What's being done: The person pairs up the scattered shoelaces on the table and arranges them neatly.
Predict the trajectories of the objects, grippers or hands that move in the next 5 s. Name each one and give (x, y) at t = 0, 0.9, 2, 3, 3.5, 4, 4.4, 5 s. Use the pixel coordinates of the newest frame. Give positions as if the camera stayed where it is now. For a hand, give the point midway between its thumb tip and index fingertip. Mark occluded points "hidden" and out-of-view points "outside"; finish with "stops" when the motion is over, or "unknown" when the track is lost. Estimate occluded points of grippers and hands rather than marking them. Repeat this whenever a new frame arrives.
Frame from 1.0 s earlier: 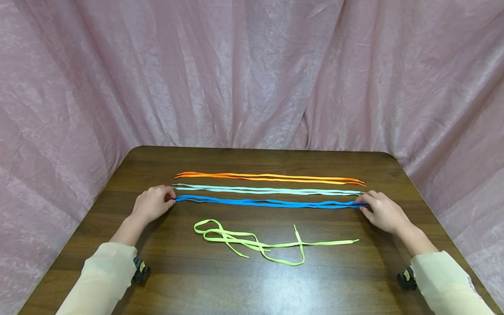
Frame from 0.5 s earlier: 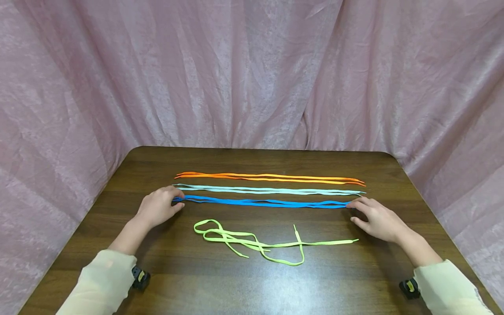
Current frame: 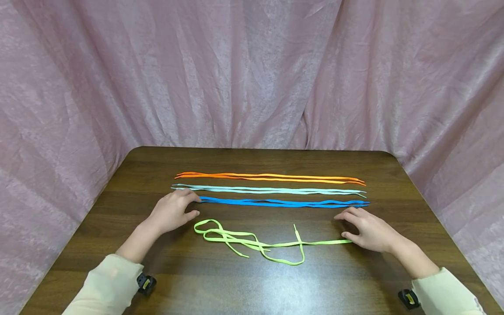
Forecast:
neon green shoelace: (249, 242) (249, 242) (250, 242) (247, 238) (253, 227) (262, 221) (266, 219) (269, 217)
left hand: (198, 207) (217, 221) (230, 237) (228, 239) (219, 231) (207, 227) (198, 223) (179, 216)
right hand: (336, 226) (335, 242) (334, 222) (338, 213) (347, 213) (359, 213) (365, 214) (367, 216)

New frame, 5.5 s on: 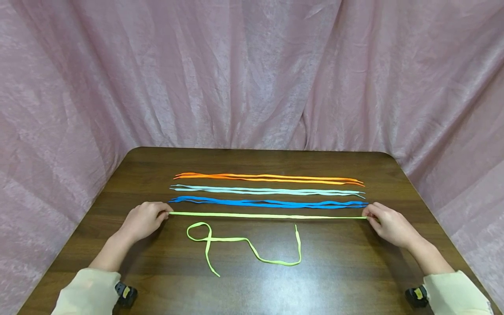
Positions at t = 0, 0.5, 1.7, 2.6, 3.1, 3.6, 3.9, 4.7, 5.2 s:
left hand: (169, 212) (166, 211) (167, 210) (172, 210) (183, 215) (195, 224) (201, 229) (215, 236) (218, 237)
right hand: (363, 217) (363, 215) (361, 218) (346, 215) (323, 223) (306, 234) (299, 238) (297, 244) (297, 239)

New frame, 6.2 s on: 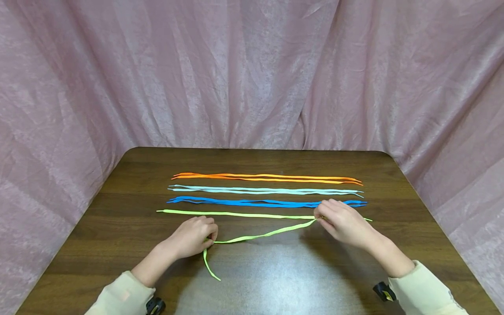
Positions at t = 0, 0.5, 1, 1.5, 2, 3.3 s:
neon green shoelace: (230, 241) (236, 228) (241, 225) (251, 222) (259, 219) (267, 217)
left hand: (210, 241) (208, 231) (203, 228) (195, 224) (183, 220) (164, 213)
right hand: (316, 218) (322, 220) (332, 219) (342, 217) (353, 216) (364, 217)

